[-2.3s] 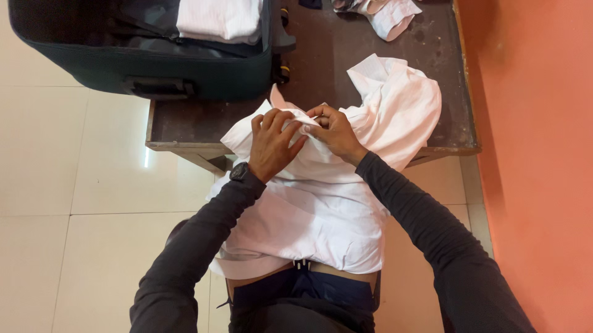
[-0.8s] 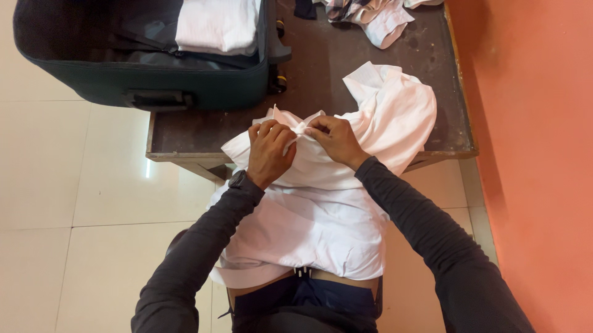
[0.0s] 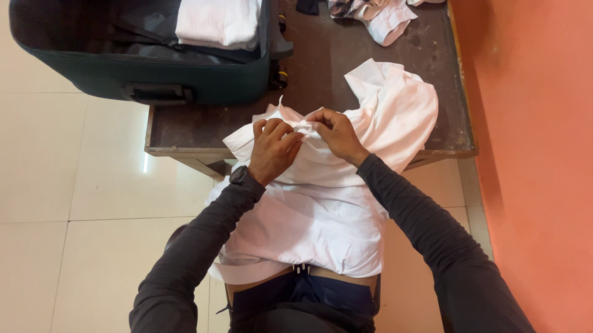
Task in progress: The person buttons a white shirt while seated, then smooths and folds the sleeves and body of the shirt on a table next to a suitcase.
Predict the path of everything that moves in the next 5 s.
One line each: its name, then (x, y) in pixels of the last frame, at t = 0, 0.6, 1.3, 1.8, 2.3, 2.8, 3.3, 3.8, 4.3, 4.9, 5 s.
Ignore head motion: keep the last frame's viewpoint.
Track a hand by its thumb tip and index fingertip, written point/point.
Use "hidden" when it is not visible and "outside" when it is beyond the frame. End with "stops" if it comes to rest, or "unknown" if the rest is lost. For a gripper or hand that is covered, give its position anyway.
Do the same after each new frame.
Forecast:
white button-up shirt: (334, 150) (333, 155) (332, 160) (331, 161) (331, 165) (330, 166) (331, 165) (331, 161) (330, 153) (333, 165) (333, 165)
left hand: (301, 141)/(301, 136) (295, 136)/(295, 135) (303, 152)/(301, 150) (303, 148)/(301, 144) (301, 144)/(297, 143) (299, 143)/(297, 143) (302, 146)/(304, 136) (301, 140)/(300, 132) (277, 125)/(274, 122) (276, 134)/(275, 128) (277, 133)/(276, 128)
right hand: (314, 124)/(308, 123) (313, 137)/(309, 130) (311, 138)/(309, 136) (311, 131)/(317, 132) (304, 142)/(309, 143) (304, 146)/(306, 142) (306, 144)/(306, 139) (307, 135)/(309, 130) (321, 132)/(327, 126) (316, 142)/(306, 136) (313, 150)/(307, 141)

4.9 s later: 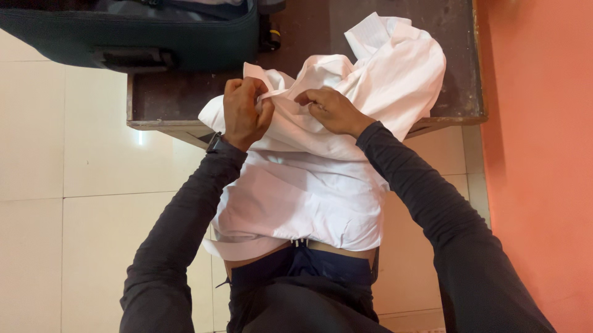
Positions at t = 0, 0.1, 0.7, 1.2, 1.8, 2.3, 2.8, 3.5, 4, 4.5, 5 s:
left hand: (265, 99)/(263, 91) (266, 97)/(263, 91) (271, 118)/(266, 112) (290, 105)/(285, 104) (291, 108)/(287, 110) (298, 112)/(297, 105) (298, 109)/(295, 104) (299, 110)/(290, 109) (299, 111)/(290, 109) (297, 111)/(285, 87) (292, 106)/(284, 105)
right hand: (310, 106)/(299, 99) (307, 115)/(300, 105) (300, 112)/(304, 109) (307, 97)/(311, 95) (308, 94)/(305, 87) (304, 100)/(310, 102) (306, 94)/(306, 96) (300, 101)/(301, 101) (302, 109)/(299, 103) (302, 105)/(298, 99) (299, 99)/(297, 95)

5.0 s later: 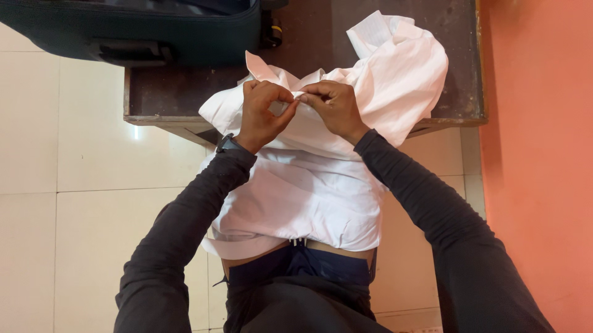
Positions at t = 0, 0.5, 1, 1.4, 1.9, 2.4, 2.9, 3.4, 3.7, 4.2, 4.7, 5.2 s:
white button-up shirt: (329, 130) (330, 136) (332, 138) (335, 133) (339, 121) (338, 131) (339, 127) (339, 129) (337, 128) (332, 129) (332, 133) (334, 127)
left hand: (296, 103)/(288, 102) (296, 103)/(290, 100) (292, 103)/(292, 97) (287, 104)/(288, 100) (263, 91)/(260, 88) (275, 100)/(271, 95) (278, 105)/(276, 99) (274, 91)/(269, 80) (306, 111)/(300, 94) (298, 108)/(296, 109) (303, 112)/(302, 104) (301, 100)/(297, 97)
right hand: (303, 97)/(301, 92) (305, 103)/(304, 99) (303, 107)/(303, 101) (317, 105)/(315, 98) (326, 94)/(329, 87) (311, 113)/(312, 105) (316, 98)/(312, 78) (315, 99)/(324, 95) (316, 92)/(324, 92) (311, 95)/(318, 91) (309, 95)/(316, 88) (312, 91)/(316, 95)

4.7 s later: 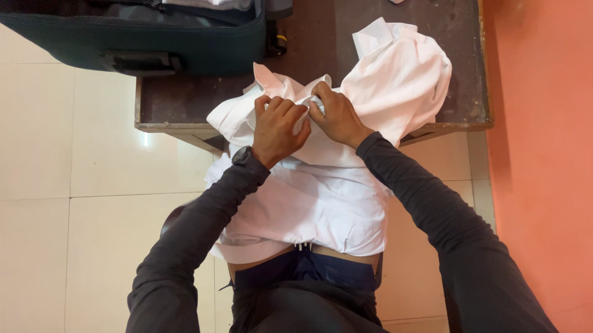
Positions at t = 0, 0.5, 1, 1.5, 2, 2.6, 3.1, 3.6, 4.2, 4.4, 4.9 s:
white button-up shirt: (334, 139) (335, 133) (338, 133) (338, 134) (338, 134) (338, 134) (337, 134) (337, 136) (334, 142) (335, 144) (337, 126)
left hand: (306, 119)/(305, 111) (303, 107)/(299, 104) (307, 111)/(306, 104) (309, 114)/(306, 106) (311, 115)/(310, 110) (305, 113)/(303, 112) (305, 114)/(303, 109) (305, 114)/(300, 110) (300, 109)/(299, 106) (300, 108)/(300, 108) (252, 112)/(248, 99)
right hand: (311, 103)/(318, 96) (314, 99)/(318, 102) (316, 103)/(316, 103) (315, 100)/(321, 109) (312, 109)/(311, 111) (313, 108)/(311, 108) (311, 112)/(311, 108) (313, 109)/(311, 104) (314, 109)/(315, 106) (310, 108)/(310, 105) (339, 115)/(334, 90)

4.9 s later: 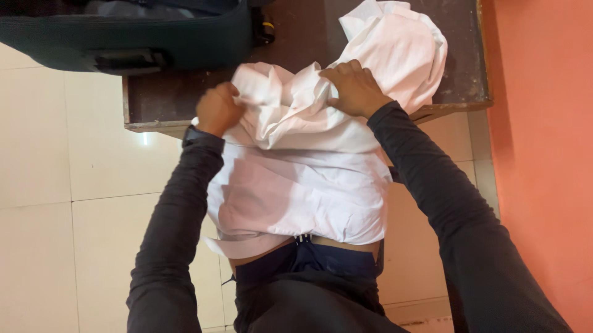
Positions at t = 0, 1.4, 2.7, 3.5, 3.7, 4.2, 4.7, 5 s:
white button-up shirt: (329, 113) (323, 108) (318, 104) (316, 107) stops
left hand: (240, 104)/(234, 91) (251, 108)/(248, 92) (304, 127)/(303, 122) (297, 105)/(296, 102) (297, 105)/(296, 101) (295, 102)/(292, 99) (296, 103)/(288, 88) (297, 106)/(290, 88)
right hand: (329, 101)/(322, 74) (314, 96)/(325, 90) (310, 86)/(308, 84) (302, 93)/(306, 95) (303, 96)/(305, 98) (302, 94)/(301, 94) (300, 102)/(299, 96) (300, 102)/(300, 96)

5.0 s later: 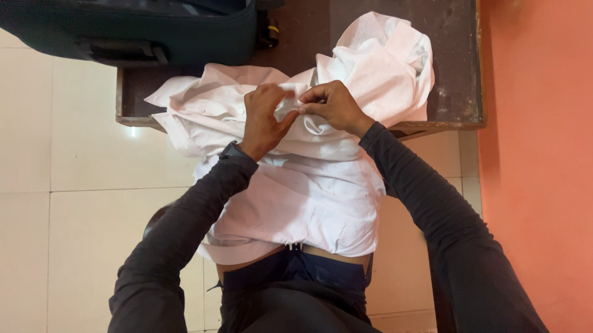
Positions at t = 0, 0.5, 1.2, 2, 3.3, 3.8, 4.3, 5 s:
left hand: (298, 113)/(293, 95) (294, 112)/(289, 108) (266, 88)/(269, 82) (272, 85)/(270, 83) (302, 120)/(301, 117) (301, 115)/(303, 109) stops
right hand: (301, 109)/(301, 103) (301, 107)/(302, 103) (319, 103)/(319, 80) (322, 87)/(319, 83) (311, 97)/(318, 107) (312, 94)/(311, 98) (313, 108)/(313, 104) (312, 98)/(311, 100)

